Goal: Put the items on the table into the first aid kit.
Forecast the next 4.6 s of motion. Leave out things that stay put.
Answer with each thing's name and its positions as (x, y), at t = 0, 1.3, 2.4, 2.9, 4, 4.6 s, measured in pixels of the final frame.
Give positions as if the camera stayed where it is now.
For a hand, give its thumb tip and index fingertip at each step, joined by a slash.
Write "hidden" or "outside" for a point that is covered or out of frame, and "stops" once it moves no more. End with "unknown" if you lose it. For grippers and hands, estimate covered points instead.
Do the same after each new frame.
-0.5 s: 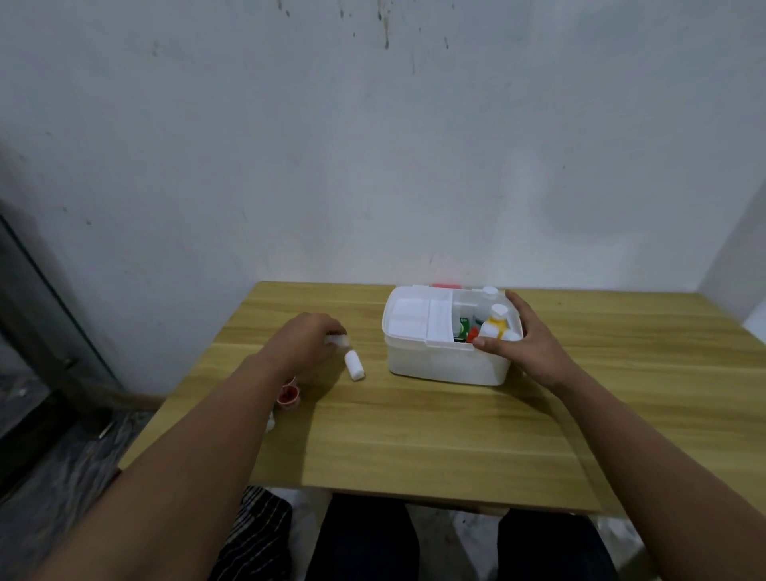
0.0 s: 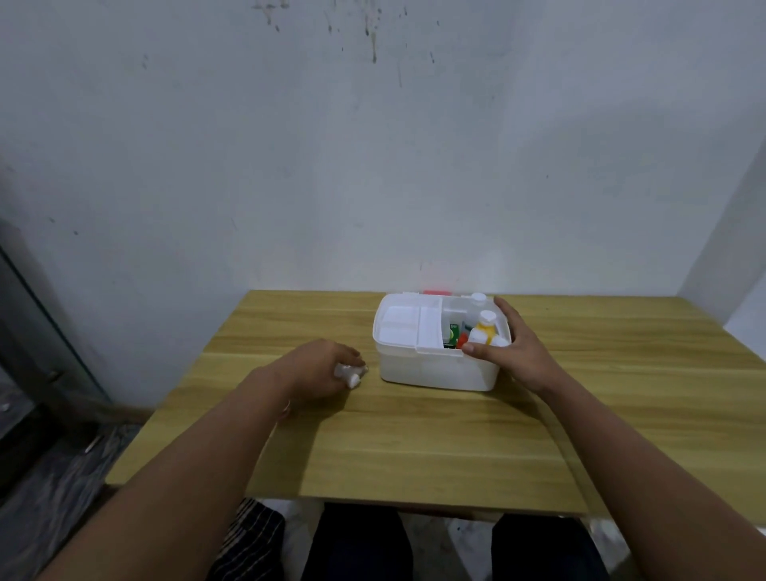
small white gauze roll: (343, 371) (404, 307) stops
small white gauze roll: (354, 379) (408, 313) (400, 316) stops
long white bandage roll: hidden hidden (255, 409) (320, 322) (428, 323) (428, 323)
pair of red tape rolls: (277, 399) (277, 399) (277, 399) (277, 399) (277, 399) (293, 395)
left hand: (353, 380)/(362, 366) (404, 314)/(401, 300) (270, 449)/(259, 381) (339, 352)/(324, 297) (325, 326)/(332, 314) (296, 404)/(298, 377)

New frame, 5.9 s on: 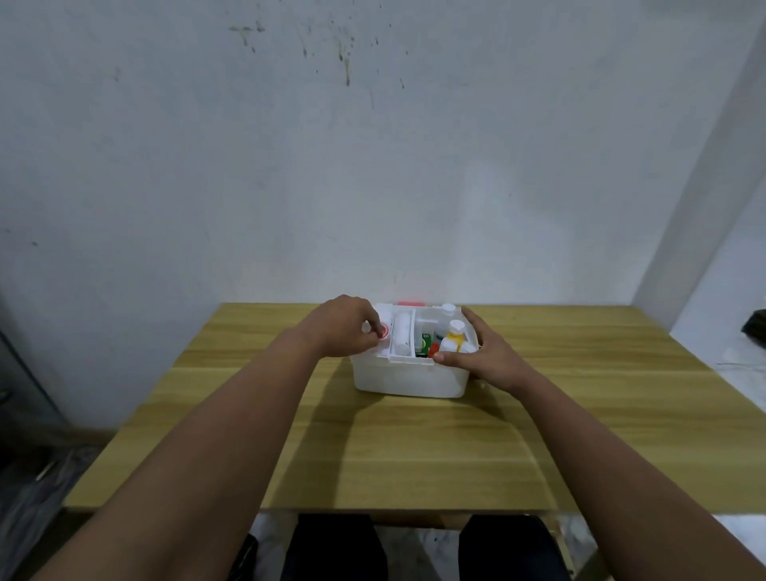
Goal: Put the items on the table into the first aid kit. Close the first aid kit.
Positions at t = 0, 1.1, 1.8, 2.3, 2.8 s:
pair of red tape rolls: (382, 332) (370, 352) hidden hidden hidden
white first aid kit with clear lid: (412, 352) (411, 349) (410, 358) (409, 337) (411, 299)
left hand: (382, 336)/(381, 334) (366, 268)/(365, 296) (376, 335)/(359, 313) (374, 322)/(359, 298) (383, 284)/(364, 267)
right hand: (434, 361)/(455, 309) (450, 265)/(455, 291) (435, 346)/(454, 320) (440, 324)/(454, 303) (438, 283)/(454, 267)

